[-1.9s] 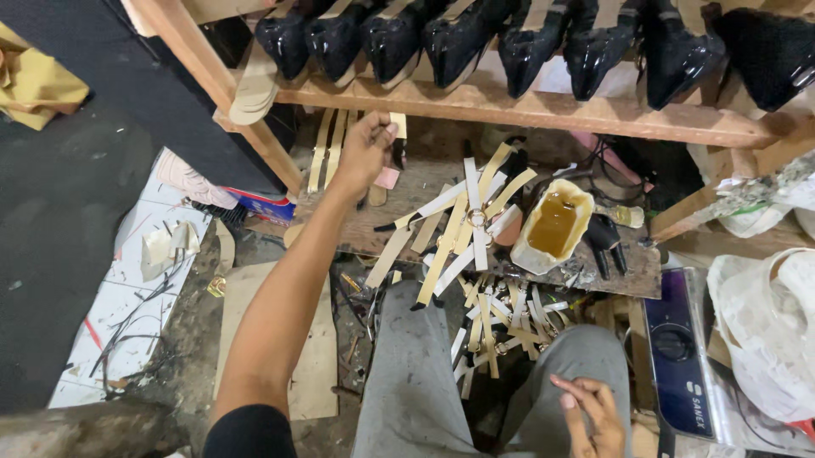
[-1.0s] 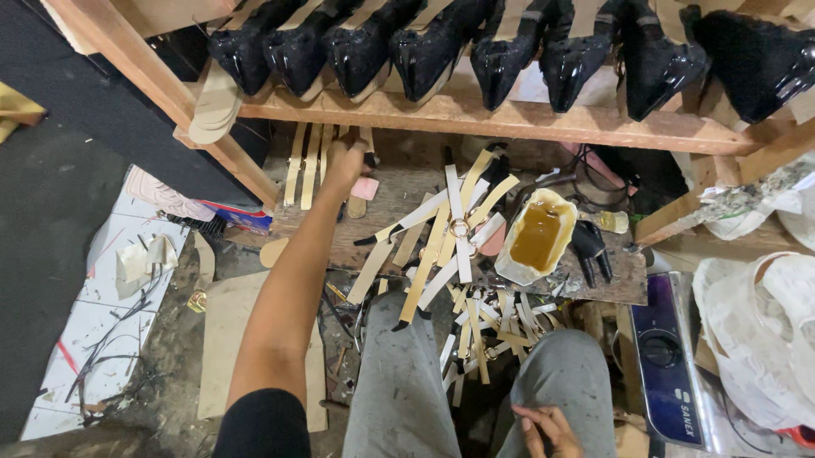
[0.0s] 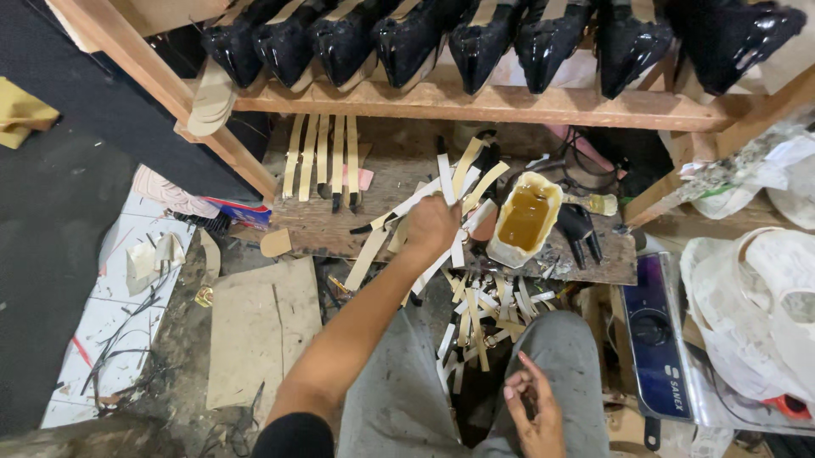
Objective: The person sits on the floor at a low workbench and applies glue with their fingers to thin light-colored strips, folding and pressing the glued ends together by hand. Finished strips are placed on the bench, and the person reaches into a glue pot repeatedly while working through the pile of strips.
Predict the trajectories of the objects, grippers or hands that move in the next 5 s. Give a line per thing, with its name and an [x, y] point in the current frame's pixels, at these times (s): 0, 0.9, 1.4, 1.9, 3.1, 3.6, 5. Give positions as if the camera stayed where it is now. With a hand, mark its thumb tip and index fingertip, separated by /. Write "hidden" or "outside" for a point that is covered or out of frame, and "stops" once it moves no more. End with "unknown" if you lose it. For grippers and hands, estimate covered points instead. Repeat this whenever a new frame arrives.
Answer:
tan and white strip with ring: [450, 204] [435, 191] [389, 341] [389, 325] [448, 362] [445, 314] [380, 325]
left hand: [459, 206]/[443, 211] [449, 206]/[448, 202] [390, 355]/[401, 357] [399, 335]/[405, 339] [451, 338]/[458, 347] [487, 377]/[482, 371] [406, 317]/[417, 324]
right hand: [508, 392]/[522, 358] [526, 381]/[539, 345] [514, 247]/[537, 225] [551, 306]/[520, 298] outside/[494, 394] [504, 341]/[544, 253] [563, 371]/[489, 330]

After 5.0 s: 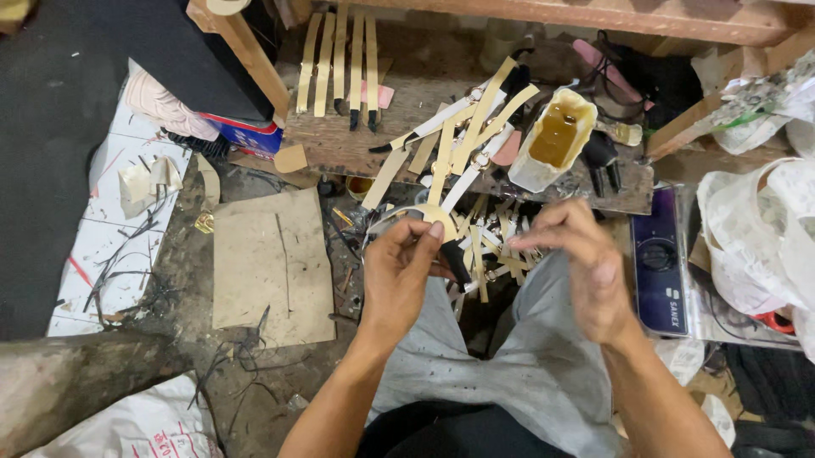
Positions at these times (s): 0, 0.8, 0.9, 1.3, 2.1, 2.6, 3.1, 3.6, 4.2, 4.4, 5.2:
tan and white strip with ring: [433, 216] [472, 235] [468, 234] [422, 167] [387, 66] stops
tan strip with ring and black tip: [442, 165] [442, 165] [442, 165] [442, 165] [442, 165] [445, 176] [431, 153] [522, 280] [554, 307] [539, 280] [536, 243]
left hand: [436, 230]/[444, 239] [458, 230]/[465, 243] [453, 227]/[461, 240] [406, 191]/[412, 173] [377, 93]/[372, 92] [428, 163]/[417, 161] [420, 154]/[411, 148] [477, 286]/[485, 273] [523, 355]/[517, 352] [507, 317]/[506, 322] [493, 252]/[499, 260]
right hand: [608, 268]/[520, 244] [586, 320]/[483, 289] [575, 328]/[488, 297] [561, 282]/[515, 267] [546, 313]/[522, 301] [544, 308]/[520, 294] [544, 310]/[525, 290] [554, 286]/[615, 262] [549, 252]/[669, 200] [585, 237]/[689, 199] [574, 340]/[509, 276]

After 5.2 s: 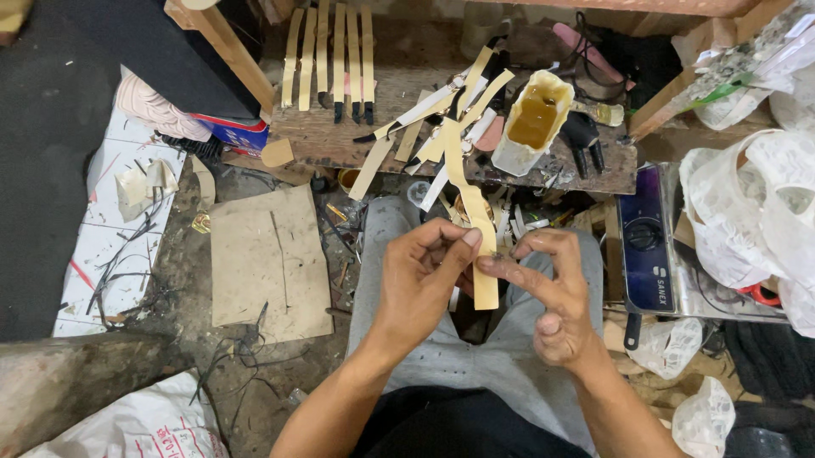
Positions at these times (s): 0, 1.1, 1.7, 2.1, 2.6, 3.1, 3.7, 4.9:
tan strip with ring and black tip: [474, 210] [482, 217] [478, 280] [415, 265] [393, 234] [438, 198] [439, 212] [403, 64]
left hand: [473, 238]/[480, 246] [492, 279]/[489, 276] [449, 287]/[465, 313] [423, 288]/[432, 289] [399, 252]/[406, 255] [459, 226]/[460, 228] [442, 224]/[452, 233] [389, 99]/[388, 76]
right hand: [550, 319]/[490, 261] [514, 228]/[556, 159] [478, 270]/[463, 216] [537, 138]/[554, 94] [524, 143]/[546, 141] [554, 304]/[480, 258] [542, 314]/[477, 281] [525, 307]/[522, 289]

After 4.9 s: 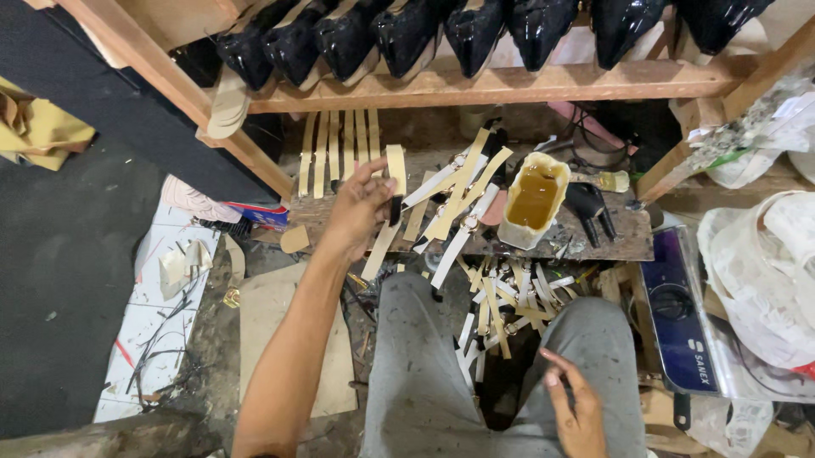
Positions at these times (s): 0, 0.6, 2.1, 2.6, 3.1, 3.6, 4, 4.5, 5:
white and tan strip with black tip: [427, 190] [427, 190] [415, 207] [410, 338] [406, 331] [434, 294] [431, 305] [436, 310] [460, 339]
left hand: [394, 186]/[393, 163] [388, 180]/[386, 176] [418, 225]/[419, 215] [428, 363]/[429, 347] [418, 335]/[429, 343] [471, 303]/[473, 314] [461, 303]/[467, 318] [455, 303]/[465, 317] [508, 363]/[510, 352]
right hand: [553, 378]/[549, 358] [539, 380]/[545, 349] [549, 359]/[559, 327] [523, 216]/[541, 198] [545, 238]/[559, 231] [586, 392]/[510, 328] [563, 394]/[484, 338] [603, 415]/[496, 384] [497, 324]/[535, 225]

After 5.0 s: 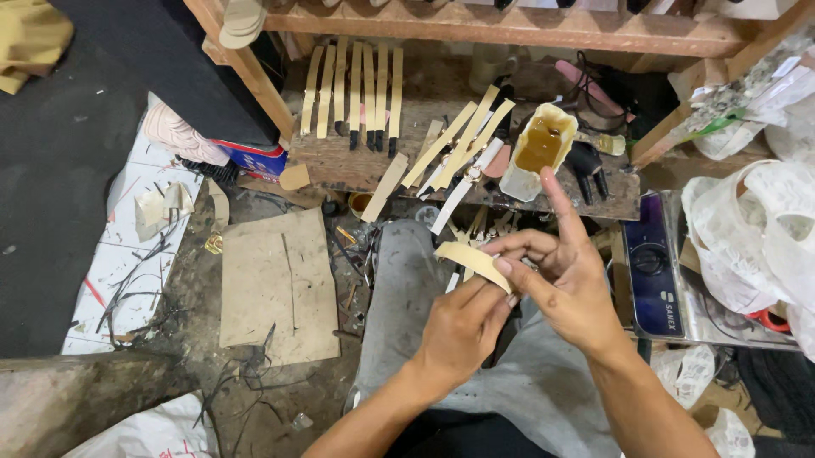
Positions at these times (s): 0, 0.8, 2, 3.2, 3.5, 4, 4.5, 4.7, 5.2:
white and tan strip with black tip: [478, 262] [451, 283] [468, 240] [425, 180] [421, 90] [403, 105] [408, 97] stops
left hand: [507, 301]/[511, 291] [439, 316]/[445, 322] [462, 255]/[473, 261] [412, 211]/[421, 204] [410, 108]/[414, 104] [383, 118]/[382, 126] [383, 170]/[384, 166] [412, 195]/[408, 188] [419, 178]/[413, 168]
right hand: [503, 262]/[547, 171] [542, 168]/[541, 145] [567, 308]/[485, 269] [561, 302]/[507, 288] [569, 315]/[538, 304] [528, 337]/[510, 321] [523, 332]/[504, 312] [529, 334]/[509, 313] [538, 321]/[520, 305]

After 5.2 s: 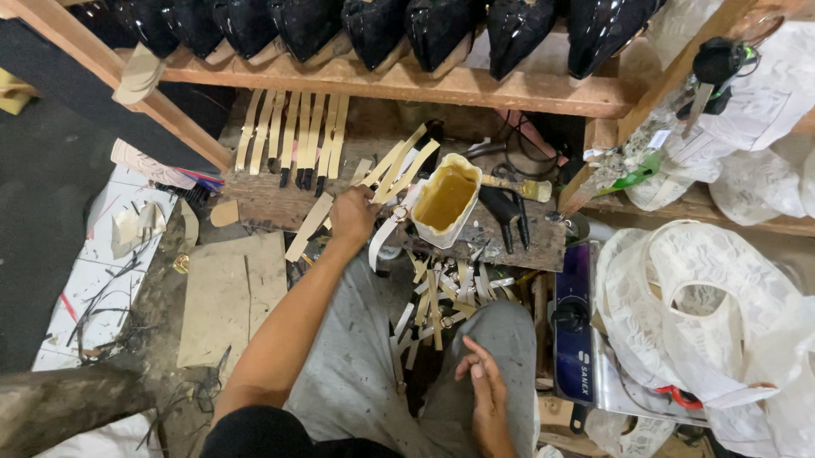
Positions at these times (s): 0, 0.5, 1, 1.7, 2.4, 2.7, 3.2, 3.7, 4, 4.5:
tan strip with gold ring: [392, 172] [354, 201] [266, 287] [281, 305] [300, 317] [283, 316] [294, 283] [283, 296] [305, 279] [360, 385]
left hand: [378, 205]/[372, 195] [371, 231]/[374, 224] [305, 307]/[317, 309] [352, 300]/[357, 305] [362, 306]/[369, 315] [348, 305]/[356, 312] [361, 317]/[367, 318] [354, 312]/[364, 313] [378, 331]/[382, 325] [370, 378]/[372, 398]
right hand: [478, 362]/[467, 342] [481, 321]/[498, 289] [453, 225]/[494, 225] [442, 382]/[383, 331] [449, 402]/[392, 346] [469, 397]/[392, 369] [436, 320]/[438, 268] [415, 361]/[389, 348] [420, 300]/[438, 238] [431, 377]/[395, 293]

